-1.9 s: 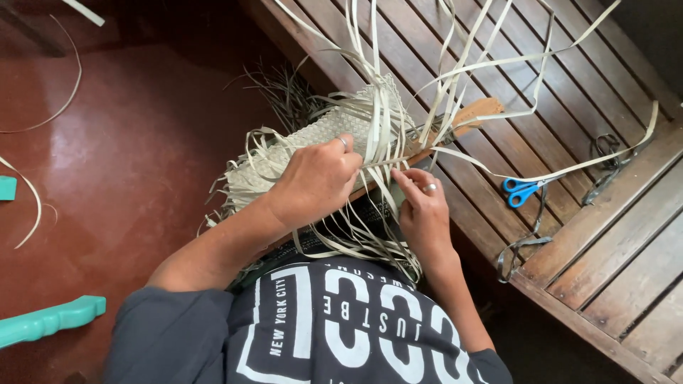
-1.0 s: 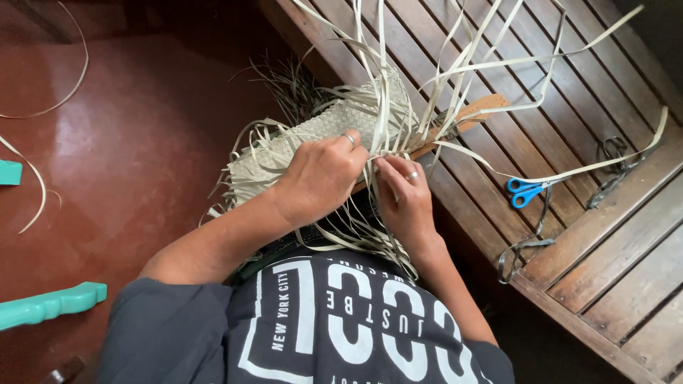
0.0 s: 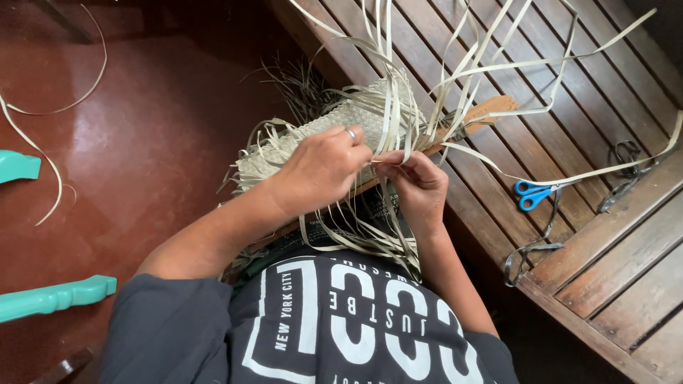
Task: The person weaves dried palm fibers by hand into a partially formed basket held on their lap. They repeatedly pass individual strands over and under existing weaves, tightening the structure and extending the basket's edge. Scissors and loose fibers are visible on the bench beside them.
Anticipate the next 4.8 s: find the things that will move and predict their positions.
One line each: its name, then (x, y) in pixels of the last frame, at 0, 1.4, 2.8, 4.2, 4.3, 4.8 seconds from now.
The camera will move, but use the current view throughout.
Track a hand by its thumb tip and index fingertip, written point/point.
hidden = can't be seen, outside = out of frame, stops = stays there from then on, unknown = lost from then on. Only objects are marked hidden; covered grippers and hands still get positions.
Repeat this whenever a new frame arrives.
left hand: (352, 153)/(357, 166) (370, 165)/(367, 170) (379, 165)/(377, 166) (390, 171)/(385, 171) (386, 166)/(381, 172) (393, 164)/(383, 167)
right hand: (375, 165)/(381, 157) (370, 182)/(372, 176) (417, 202)/(428, 197) (407, 207)/(423, 199) (432, 191)/(450, 186) (426, 160)/(430, 159)

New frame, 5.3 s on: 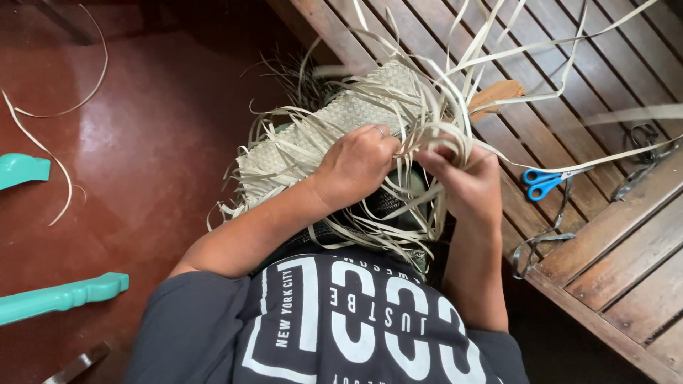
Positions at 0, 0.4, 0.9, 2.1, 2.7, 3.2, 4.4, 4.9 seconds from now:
partly woven palm fiber basket: (329, 134) (334, 132) (333, 129) (346, 130) (344, 126) stops
left hand: (392, 154)/(386, 160) (391, 148)/(384, 155) (395, 150)/(389, 152) (400, 145)/(394, 150) (404, 144)/(402, 146) (408, 146)/(401, 145) (413, 142)/(415, 144) (419, 131)/(415, 136)
right hand: (404, 156)/(410, 155) (427, 191)/(442, 176) (399, 162)/(405, 162) (437, 164)/(452, 155) (431, 156)/(438, 152) (417, 137)/(426, 139) (422, 154)/(427, 158) (427, 138)/(431, 145)

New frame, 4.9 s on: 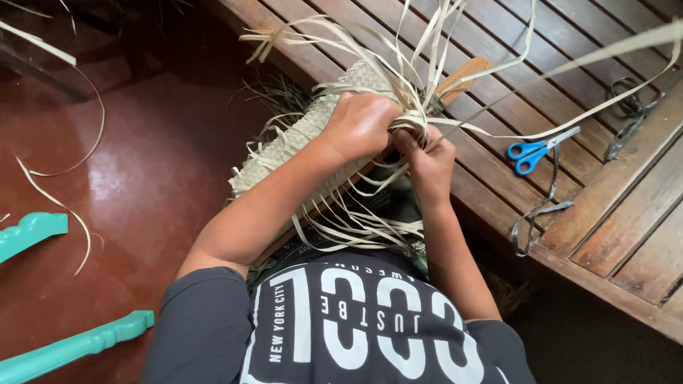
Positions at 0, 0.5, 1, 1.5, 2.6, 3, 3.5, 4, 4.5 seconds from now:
partly woven palm fiber basket: (320, 134) (325, 133) (327, 132) (326, 129) (331, 129) (335, 127) (334, 128) (336, 145) (307, 161)
left hand: (390, 128)/(388, 134) (393, 134)/(388, 134) (399, 133)/(391, 133) (392, 128)/(392, 130) (401, 127)/(397, 129) (387, 124)/(395, 135) (408, 58)/(427, 69) unknown
right hand: (397, 134)/(402, 140) (404, 129)/(422, 122) (393, 159)/(407, 137) (402, 145)/(404, 142) (420, 146)/(431, 133) (440, 216)/(439, 201) (402, 186)/(414, 193) (460, 280)/(460, 292) (403, 170)/(400, 154)

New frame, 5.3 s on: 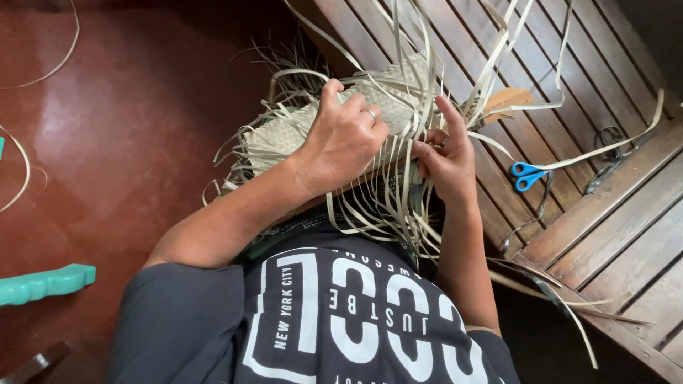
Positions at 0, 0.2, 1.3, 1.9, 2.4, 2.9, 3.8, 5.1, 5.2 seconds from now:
partly woven palm fiber basket: (333, 130) (332, 132) (314, 152) (323, 157) (292, 203) (331, 138) (358, 139) (339, 149) (335, 148)
left hand: (374, 127)/(371, 133) (339, 123)/(342, 129) (420, 153)/(391, 140) (419, 162)/(416, 156) (335, 267)/(352, 278) (106, 235)/(85, 241) (407, 145)/(391, 137) (414, 127)/(405, 131) (415, 145)/(408, 139)
right hand: (417, 146)/(445, 100) (416, 145)/(438, 102) (342, 227)/(359, 190) (446, 326)/(451, 329) (500, 303)/(461, 263) (506, 207)/(508, 207) (457, 169)/(462, 156) (426, 158)/(427, 147) (421, 156)/(421, 147)

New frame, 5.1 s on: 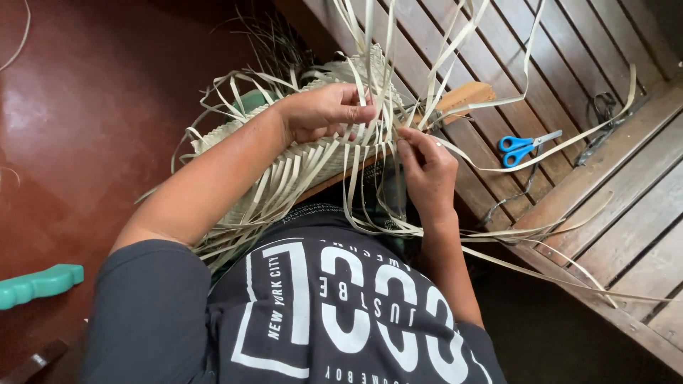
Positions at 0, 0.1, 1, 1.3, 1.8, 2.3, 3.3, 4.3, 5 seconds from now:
partly woven palm fiber basket: (304, 137) (300, 137) (288, 142) (288, 143) (290, 141) (285, 142) (279, 155) (296, 148) (278, 157)
left hand: (381, 110)/(373, 114) (381, 130)/(376, 123) (383, 156)/(391, 156) (409, 165)/(426, 158) (426, 98)/(456, 90) (389, 132)/(388, 134) (258, 5)/(289, 31) (405, 27)/(406, 29) outside
right hand: (400, 141)/(400, 129) (395, 139)/(395, 130) (396, 149)/(397, 145) (389, 151)/(392, 144) (396, 156)/(392, 157) (394, 144)/(397, 147) (387, 154)/(387, 153) (409, 148)/(410, 167) (389, 159)/(390, 160)

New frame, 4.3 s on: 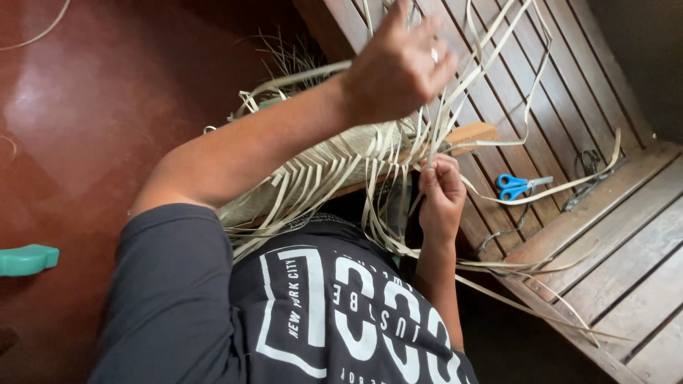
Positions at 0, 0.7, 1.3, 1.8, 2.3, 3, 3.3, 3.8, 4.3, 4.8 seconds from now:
partly woven palm fiber basket: (326, 149) (310, 153) (333, 139) (324, 142) (326, 141) (323, 139) (325, 139) (329, 142) (332, 143) (338, 142)
left hand: (445, 57)/(445, 59) outside (400, 164)/(400, 168) (384, 150)/(383, 158) (390, 162)/(380, 159) (397, 159)/(394, 158) (407, 153)/(402, 156) (393, 145)/(391, 155) (396, 152)/(390, 168) (398, 166)/(399, 165)
right hand: (426, 166)/(424, 184) (406, 173)/(407, 175) (426, 187)/(421, 182) (409, 176)/(404, 177) (408, 164)/(409, 154) (408, 159)/(406, 156) (417, 148)/(411, 142) (425, 145)/(466, 105) (407, 153)/(418, 155) (404, 184)/(400, 167)

